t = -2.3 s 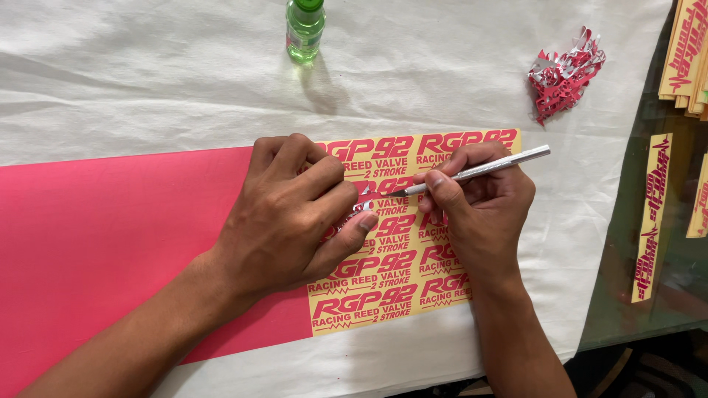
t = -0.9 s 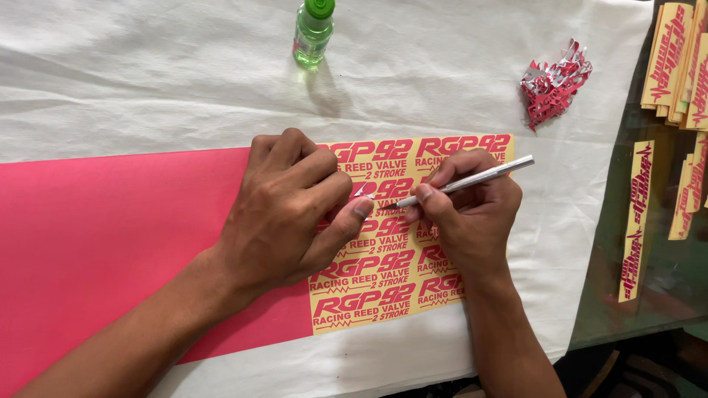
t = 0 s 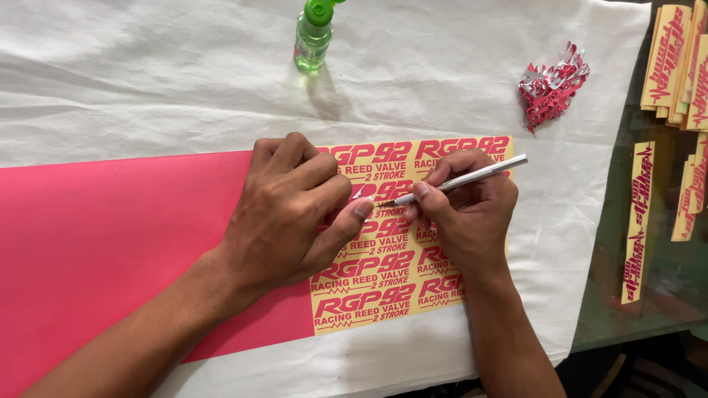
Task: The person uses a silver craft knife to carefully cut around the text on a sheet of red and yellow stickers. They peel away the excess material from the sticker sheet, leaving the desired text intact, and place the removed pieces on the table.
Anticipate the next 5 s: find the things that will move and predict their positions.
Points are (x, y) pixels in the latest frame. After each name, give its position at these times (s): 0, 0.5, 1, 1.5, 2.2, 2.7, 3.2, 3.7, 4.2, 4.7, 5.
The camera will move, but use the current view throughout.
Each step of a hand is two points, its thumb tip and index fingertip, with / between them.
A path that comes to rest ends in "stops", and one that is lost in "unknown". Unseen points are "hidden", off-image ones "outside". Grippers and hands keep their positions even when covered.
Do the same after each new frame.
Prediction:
silver craft knife: (454, 182) (451, 183) (450, 181) (449, 183) (464, 182) (452, 186) (441, 194) stops
right hand: (418, 180)/(437, 185) (414, 180)/(433, 184) (413, 179)/(433, 182) (412, 181)/(432, 186) (427, 179)/(447, 185) (414, 183)/(434, 185) (402, 190)/(424, 196) stops

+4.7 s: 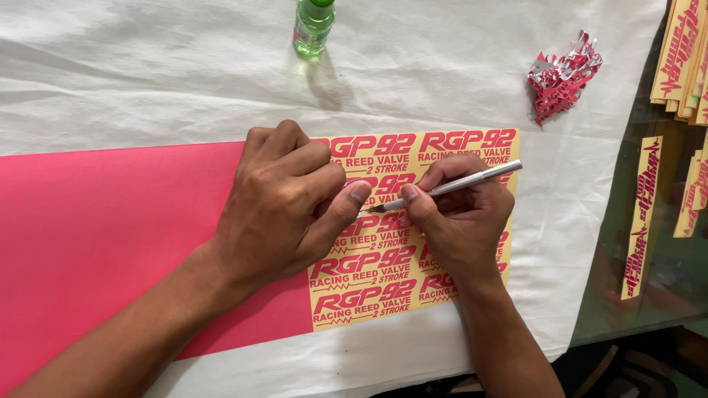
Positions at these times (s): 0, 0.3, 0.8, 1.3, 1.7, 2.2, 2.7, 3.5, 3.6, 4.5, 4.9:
silver craft knife: (447, 187) (448, 187) (464, 173) (455, 167) (454, 171) (452, 169) (447, 178) (474, 157) (484, 153) (471, 152) (469, 155)
red and yellow sticker sheet: (309, 239) (309, 239) (309, 239) (309, 239) (309, 239) (309, 239) (309, 239) (309, 239) (330, 246) (333, 235) (333, 235)
left hand: (367, 184)/(319, 207) (368, 184)/(320, 207) (368, 184)/(321, 207) (368, 185)/(320, 205) (368, 184)/(320, 206) (368, 184)/(319, 206) (368, 184)/(318, 206) (379, 192)/(340, 211) (392, 242)/(337, 236) (348, 235)/(321, 223) (346, 237)/(314, 228)
right hand: (406, 183)/(427, 190) (407, 183)/(429, 188) (427, 162)/(447, 172) (419, 161)/(439, 166) (417, 166)/(437, 171) (415, 163)/(437, 166) (412, 175)/(434, 177) (440, 147)/(458, 157) (448, 152)/(464, 156) (435, 148)/(460, 150) (433, 149)/(458, 153)

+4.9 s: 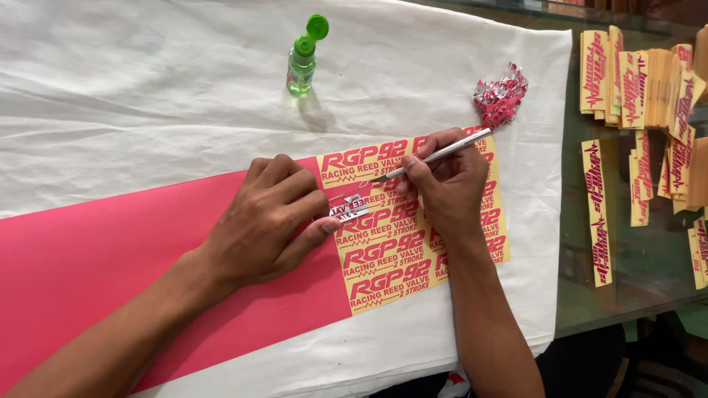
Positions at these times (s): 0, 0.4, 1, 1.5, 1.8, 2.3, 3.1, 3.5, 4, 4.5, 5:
silver craft knife: (431, 157) (432, 156) (429, 157) (429, 156) (429, 157) (430, 156) (429, 155) (434, 160) (433, 162) (432, 167) (423, 169)
left hand: (336, 220)/(311, 219) (335, 216)/(312, 216) (337, 218)/(311, 215) (346, 243)/(317, 223) (350, 246)/(317, 224) (358, 252)/(319, 226) (357, 250)/(319, 226) (355, 250)/(317, 226) (356, 248)/(316, 223) (350, 240)/(309, 220) (343, 228)/(303, 219)
right hand: (403, 155)/(423, 156) (406, 155)/(424, 156) (400, 158)/(419, 159) (400, 157)/(417, 159) (400, 158)/(418, 159) (401, 156)/(419, 158) (401, 155)/(420, 156) (407, 161)/(424, 162) (405, 162)/(422, 165) (400, 165)/(418, 169) (396, 168)/(412, 171)

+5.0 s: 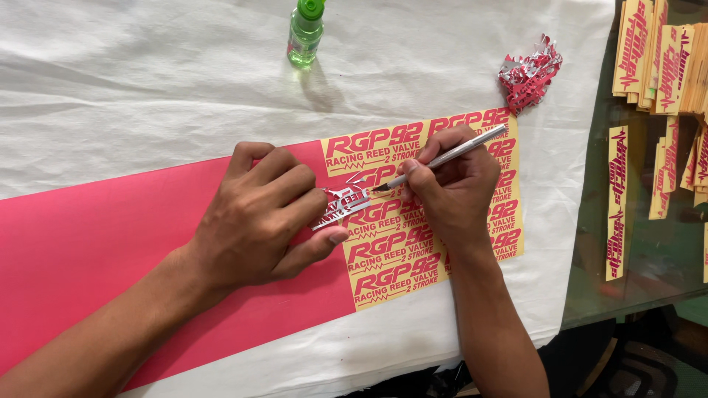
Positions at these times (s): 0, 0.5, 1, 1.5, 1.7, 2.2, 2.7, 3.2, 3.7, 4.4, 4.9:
strip of red and silver excess vinyl: (343, 205) (342, 205) (342, 202) (341, 201) (340, 200) (341, 200) (339, 199) (343, 196) (336, 196) (324, 199) (319, 201)
left hand: (349, 229)/(304, 216) (342, 226)/(304, 215) (341, 223)/(304, 213) (337, 220)/(304, 210) (335, 218)/(305, 210) (334, 218)/(305, 209) (332, 217)/(304, 209) (326, 201)/(298, 207) (321, 199)/(293, 207) (298, 178)/(279, 205) (288, 171)/(269, 205)

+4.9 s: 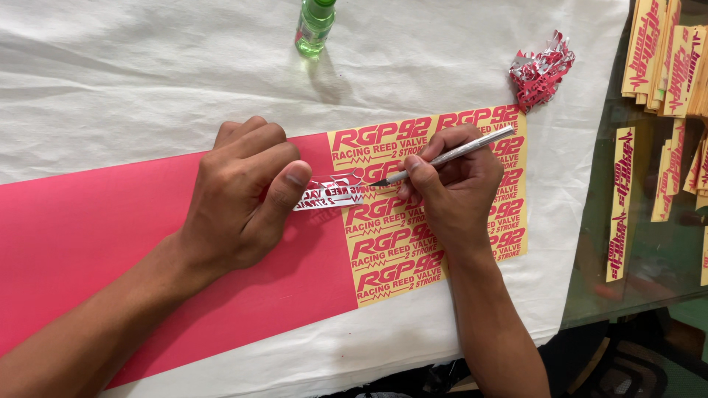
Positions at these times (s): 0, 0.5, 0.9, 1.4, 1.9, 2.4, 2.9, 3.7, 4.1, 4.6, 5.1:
silver craft knife: (442, 157) (442, 160) (438, 162) (436, 154) (432, 157) (433, 164) (434, 165) (436, 161) (431, 162) stops
strip of red and silver excess vinyl: (329, 195) (325, 193) (326, 192) (324, 193) (325, 192) (325, 194) (324, 193) (306, 192) (301, 193) stops
left hand: (298, 163)/(276, 197) (292, 157)/(270, 196) (291, 157)/(269, 196) (291, 157)/(270, 196) (293, 157)/(271, 196) (299, 163)/(272, 197) (292, 170)/(269, 196) (221, 138)/(255, 198) (207, 138)/(247, 198) stops
right hand: (410, 155)/(430, 158) (406, 156)/(427, 160) (405, 159)/(427, 164) (403, 150)/(423, 153) (401, 154)/(420, 158) (402, 162)/(420, 166) (401, 163)/(420, 167) (401, 158)/(421, 164) (398, 159)/(418, 163) stops

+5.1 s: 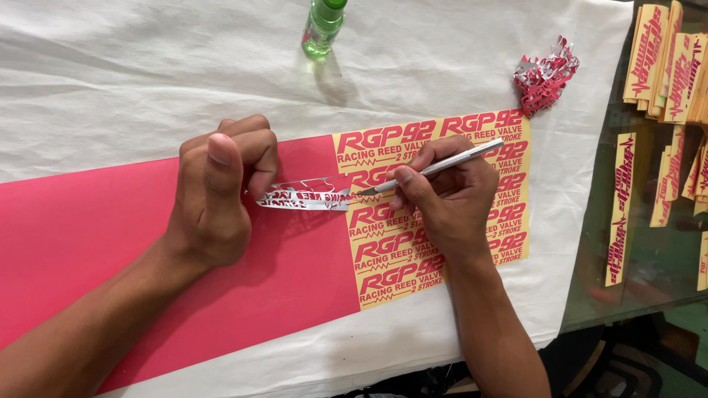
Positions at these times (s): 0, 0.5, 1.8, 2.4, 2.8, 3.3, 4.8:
silver craft knife: (431, 168) (436, 163) (424, 170) (424, 162) (456, 146) (452, 148) hidden
strip of red and silver excess vinyl: (303, 197) (301, 195) (292, 194) (293, 195) (292, 197) (484, 259) hidden
left hand: (217, 142)/(249, 199) (210, 135)/(240, 198) (208, 122)/(236, 193) (207, 120)/(235, 192) (197, 125)/(230, 192) (502, 233)/(445, 229) (558, 27)/(602, 11)
right hand: (398, 166)/(418, 168) (401, 163)/(421, 164) (390, 172)/(411, 171) (393, 162)/(412, 160) (433, 142)/(444, 146) (422, 141)/(437, 148) (385, 193)/(431, 214)

